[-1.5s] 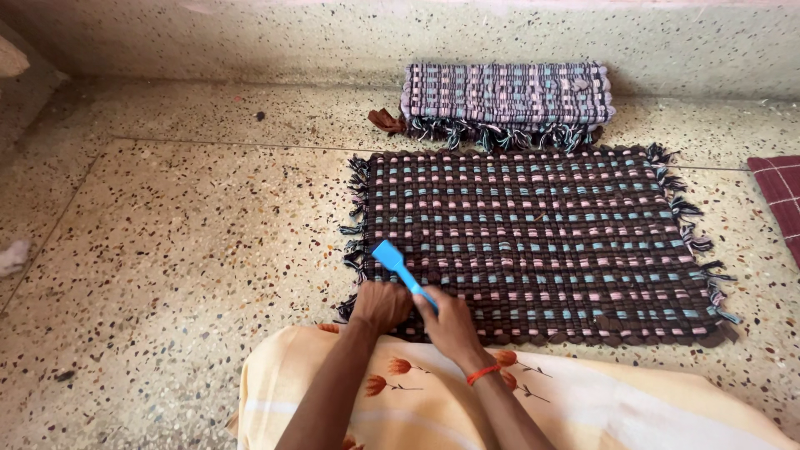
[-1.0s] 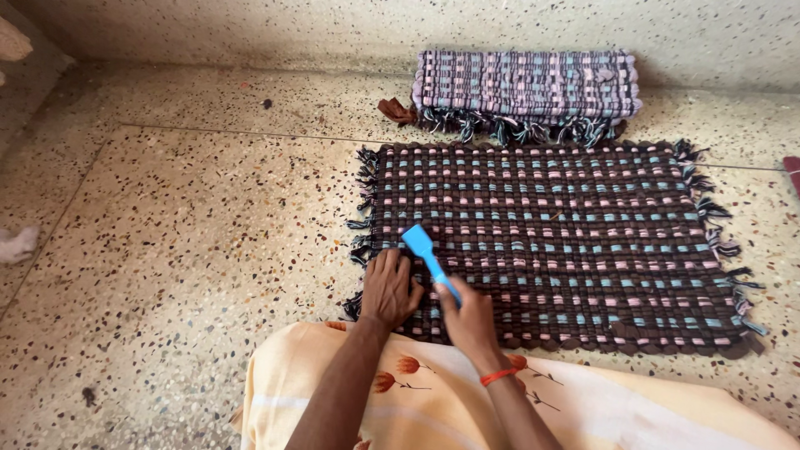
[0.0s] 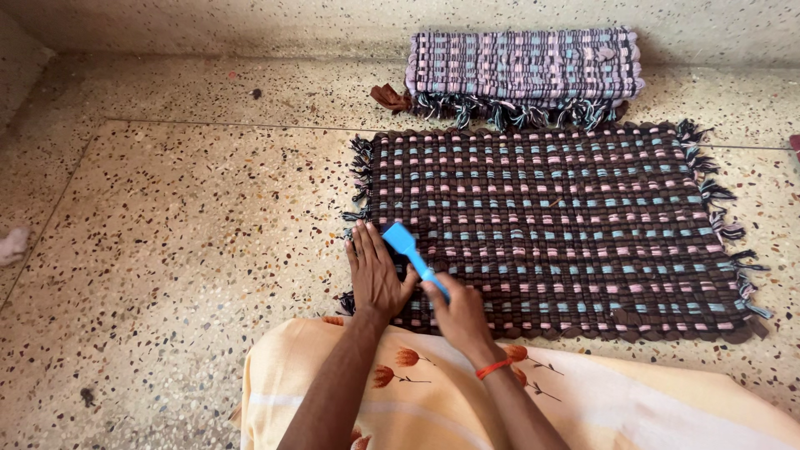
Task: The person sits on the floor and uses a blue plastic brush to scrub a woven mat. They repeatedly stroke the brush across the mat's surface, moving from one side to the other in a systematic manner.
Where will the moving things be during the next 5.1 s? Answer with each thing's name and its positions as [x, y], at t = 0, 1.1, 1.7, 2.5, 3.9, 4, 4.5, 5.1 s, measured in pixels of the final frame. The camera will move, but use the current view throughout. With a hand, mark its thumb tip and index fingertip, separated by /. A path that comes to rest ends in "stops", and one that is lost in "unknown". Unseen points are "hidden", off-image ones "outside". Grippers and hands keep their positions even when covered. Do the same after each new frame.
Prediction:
blue plastic scrub brush: [416, 260] [452, 249] [452, 251] [416, 263] [465, 235] [435, 245] [455, 230] [436, 224]
left hand: [412, 261]/[366, 227] [409, 266]/[369, 228] [377, 258]/[359, 223] [383, 249]/[380, 230] [397, 251]/[396, 232] [397, 250]/[393, 231] [397, 249]/[385, 228] [397, 252]/[381, 229]
right hand: [429, 282]/[428, 283] [458, 270]/[454, 268] [456, 270]/[454, 263] [432, 290]/[427, 283] [466, 265]/[468, 252] [441, 275]/[440, 262] [463, 265]/[461, 259] [448, 250]/[447, 246]

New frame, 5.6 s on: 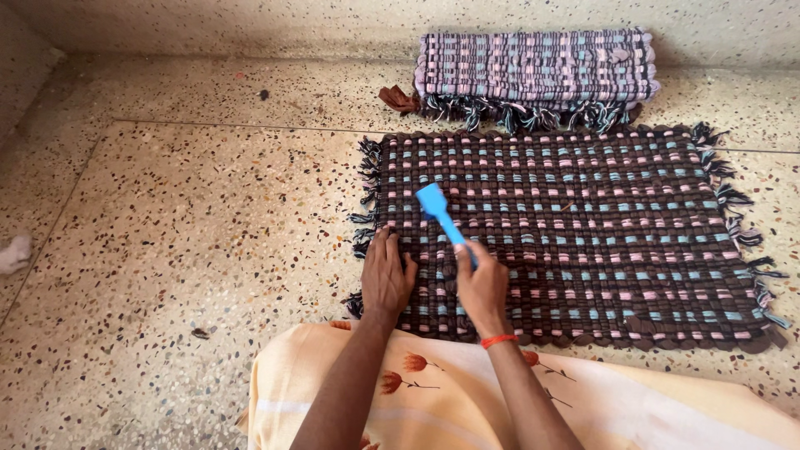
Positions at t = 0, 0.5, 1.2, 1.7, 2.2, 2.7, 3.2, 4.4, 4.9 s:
blue plastic scrub brush: [449, 225] [424, 234] [444, 233] [435, 234] [446, 226] [459, 223] [452, 222] [456, 217] [434, 203]
left hand: [406, 254]/[391, 234] [407, 255]/[391, 236] [405, 254]/[363, 228] [404, 254]/[361, 228] [405, 255]/[367, 229] [406, 254]/[372, 230] [406, 255]/[375, 232] [405, 253]/[376, 230] [409, 252]/[399, 228]
right hand: [459, 248]/[459, 245] [440, 255]/[439, 256] [458, 251]/[455, 249] [451, 255]/[450, 248] [455, 252]/[457, 247] [465, 247]/[466, 243] [460, 248]/[457, 245] [463, 244]/[465, 235] [446, 227]/[449, 220]

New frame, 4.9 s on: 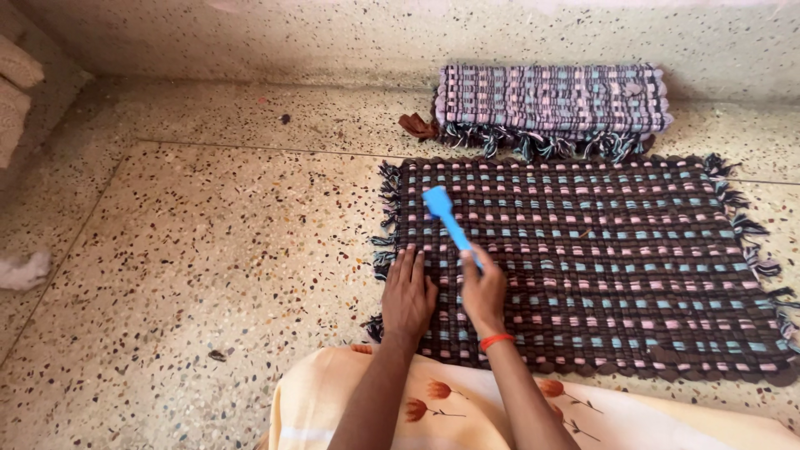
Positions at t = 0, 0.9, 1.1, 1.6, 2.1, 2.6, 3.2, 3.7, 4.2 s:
blue plastic scrub brush: [452, 226] [516, 225] [496, 220] [519, 232] [448, 244] [593, 236] [506, 231] [440, 235] [543, 230]
right hand: [466, 251]/[467, 243] [514, 247]/[519, 240] [494, 247]/[494, 241] [531, 257]/[533, 254] [468, 260]/[471, 255] [592, 253]/[600, 252] [525, 253]/[530, 251] [456, 254]/[455, 253] [549, 248]/[554, 246]

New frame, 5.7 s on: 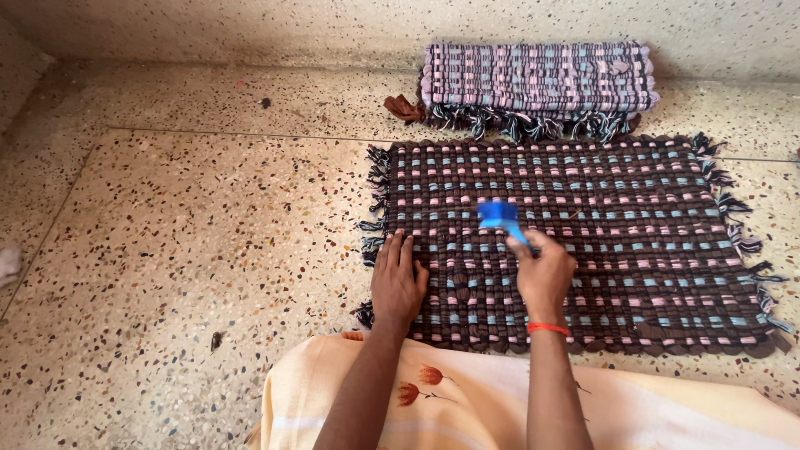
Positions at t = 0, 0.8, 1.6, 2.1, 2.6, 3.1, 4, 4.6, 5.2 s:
blue plastic scrub brush: [511, 228] [488, 218] [487, 228] [485, 230] [424, 244] [426, 248] [409, 260] [431, 255] [480, 217]
left hand: [418, 260]/[405, 237] [417, 262]/[406, 238] [413, 216]/[405, 203] [392, 186]/[399, 187] [400, 190]/[404, 186] [388, 183]/[393, 179] [473, 250]/[495, 252] [391, 205]/[392, 204] [413, 229]/[410, 231]
right hand: [514, 241]/[519, 236] [487, 240]/[478, 225] [488, 241]/[480, 234] [486, 240]/[476, 234] [436, 248]/[415, 253] [429, 256]/[433, 253] [416, 280]/[421, 265] [445, 262]/[443, 253] [482, 237]/[478, 227]

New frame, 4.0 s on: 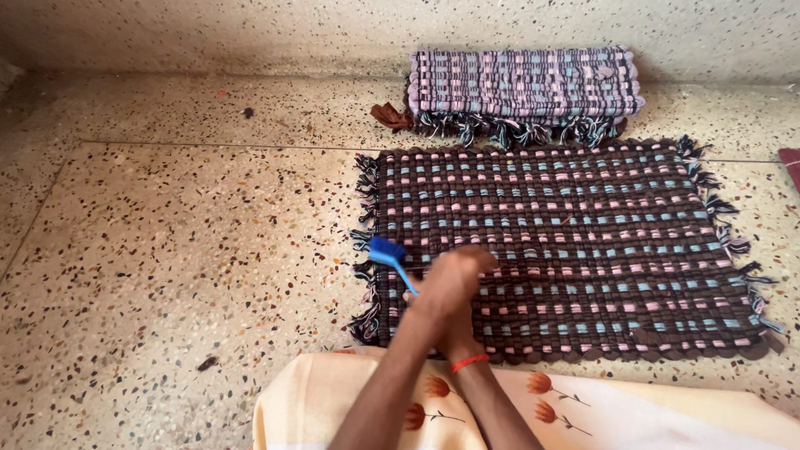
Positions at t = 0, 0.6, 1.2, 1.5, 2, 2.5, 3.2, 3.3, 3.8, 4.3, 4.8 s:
blue plastic scrub brush: [402, 273] [425, 267] [473, 226] [449, 248] [454, 241] [390, 259] [472, 234] [508, 234] [425, 246] [420, 239] [441, 226]
left hand: [468, 261]/[491, 262] [382, 216]/[383, 215] [405, 240]/[402, 242] [458, 334]/[458, 330] [280, 294]/[279, 293] [395, 279]/[379, 269] [401, 296]/[389, 281] [400, 283]/[388, 271] [405, 286]/[389, 270] [417, 298]/[395, 251] [410, 269]/[413, 258]
right hand: [410, 293]/[414, 277] [439, 274]/[437, 264] [477, 247]/[472, 236] [451, 259]/[454, 243] [461, 254]/[459, 244] [407, 279]/[402, 263] [476, 253]/[478, 242] [506, 249]/[512, 240] [436, 263]/[434, 256] [435, 259]/[436, 248] [455, 243]/[459, 234]

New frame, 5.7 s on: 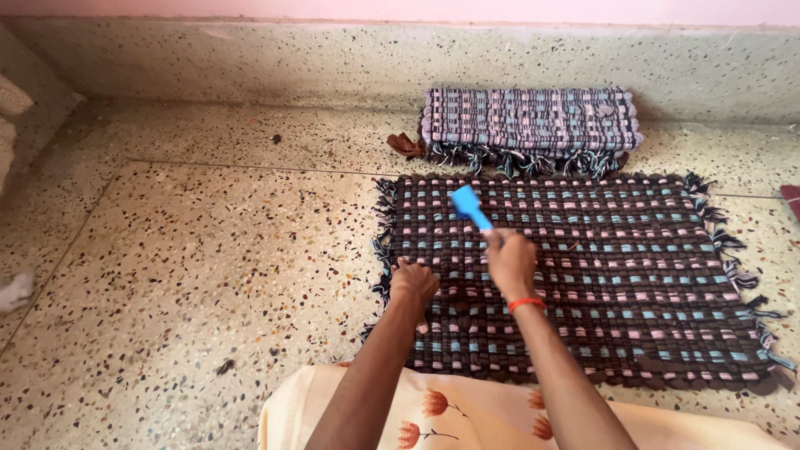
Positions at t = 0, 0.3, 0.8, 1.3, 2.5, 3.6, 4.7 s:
blue plastic scrub brush: [481, 221] [421, 231] [418, 212] [453, 250] [583, 321] [597, 332] [589, 359]
left hand: [417, 310]/[403, 292] [418, 332]/[408, 289] [412, 292]/[407, 285] [415, 318]/[421, 287] [427, 328]/[414, 264] [465, 345]/[447, 293] [469, 337]/[450, 286]
right hand: [487, 236]/[486, 239] [436, 253]/[432, 254] [433, 229]/[429, 230] [474, 263]/[467, 267] [594, 342]/[597, 356] [608, 336]/[621, 337] [608, 359]/[613, 354]

